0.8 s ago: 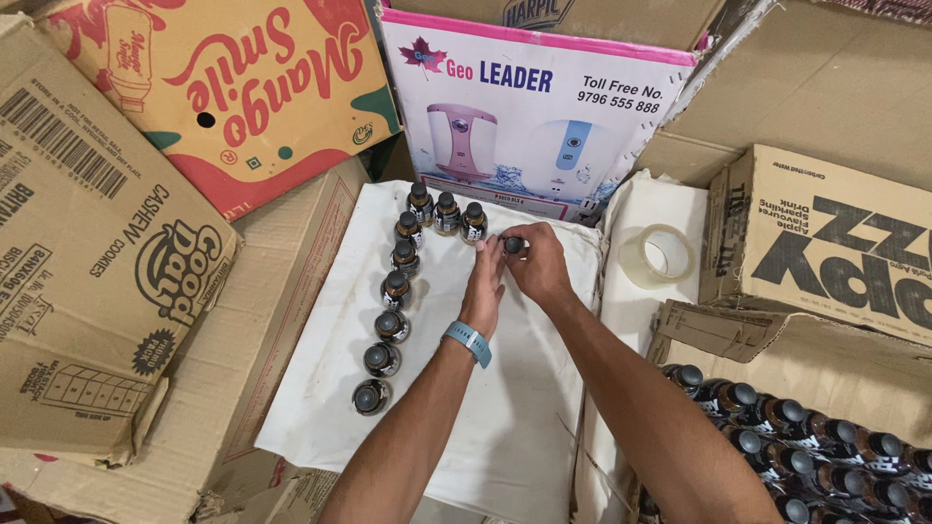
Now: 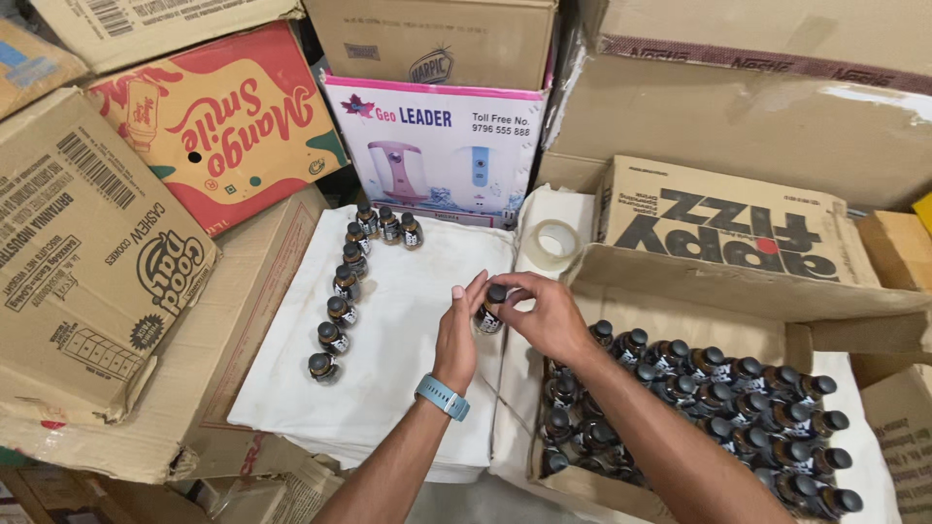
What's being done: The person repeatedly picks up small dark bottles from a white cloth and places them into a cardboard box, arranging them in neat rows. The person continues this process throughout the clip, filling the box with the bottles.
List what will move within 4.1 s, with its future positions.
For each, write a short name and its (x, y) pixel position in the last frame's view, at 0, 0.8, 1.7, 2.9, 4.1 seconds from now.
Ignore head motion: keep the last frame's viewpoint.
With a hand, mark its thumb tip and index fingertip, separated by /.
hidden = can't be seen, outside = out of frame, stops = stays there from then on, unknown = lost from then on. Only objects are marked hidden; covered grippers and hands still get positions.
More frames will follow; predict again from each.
small dark bottle with black cap: (491, 310) (860, 501) outside hidden hidden
left hand: (457, 287)/(485, 270) (836, 472)/(838, 436) outside (724, 493)/(718, 428) (403, 278)/(392, 241)
right hand: (498, 310)/(492, 279) (875, 506)/(861, 456) outside (790, 469)/(780, 413) (408, 248)/(410, 226)

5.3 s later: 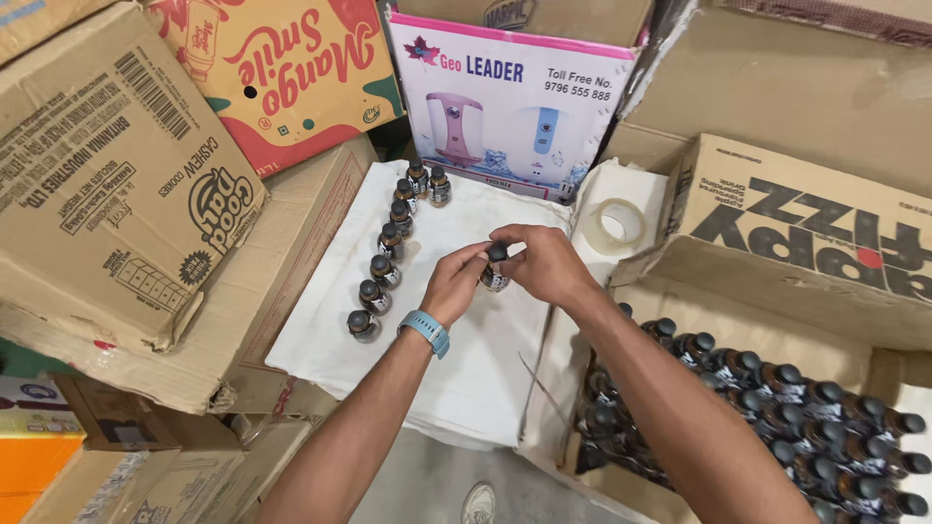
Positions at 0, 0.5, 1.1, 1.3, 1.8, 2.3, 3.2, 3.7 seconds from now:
small dark bottle with black cap: (495, 268) (707, 397) outside outside outside outside outside hidden
left hand: (485, 254)/(496, 241) (705, 377)/(703, 353) outside outside outside outside outside outside
right hand: (505, 269)/(490, 240) (746, 426)/(723, 369) outside outside outside outside outside outside

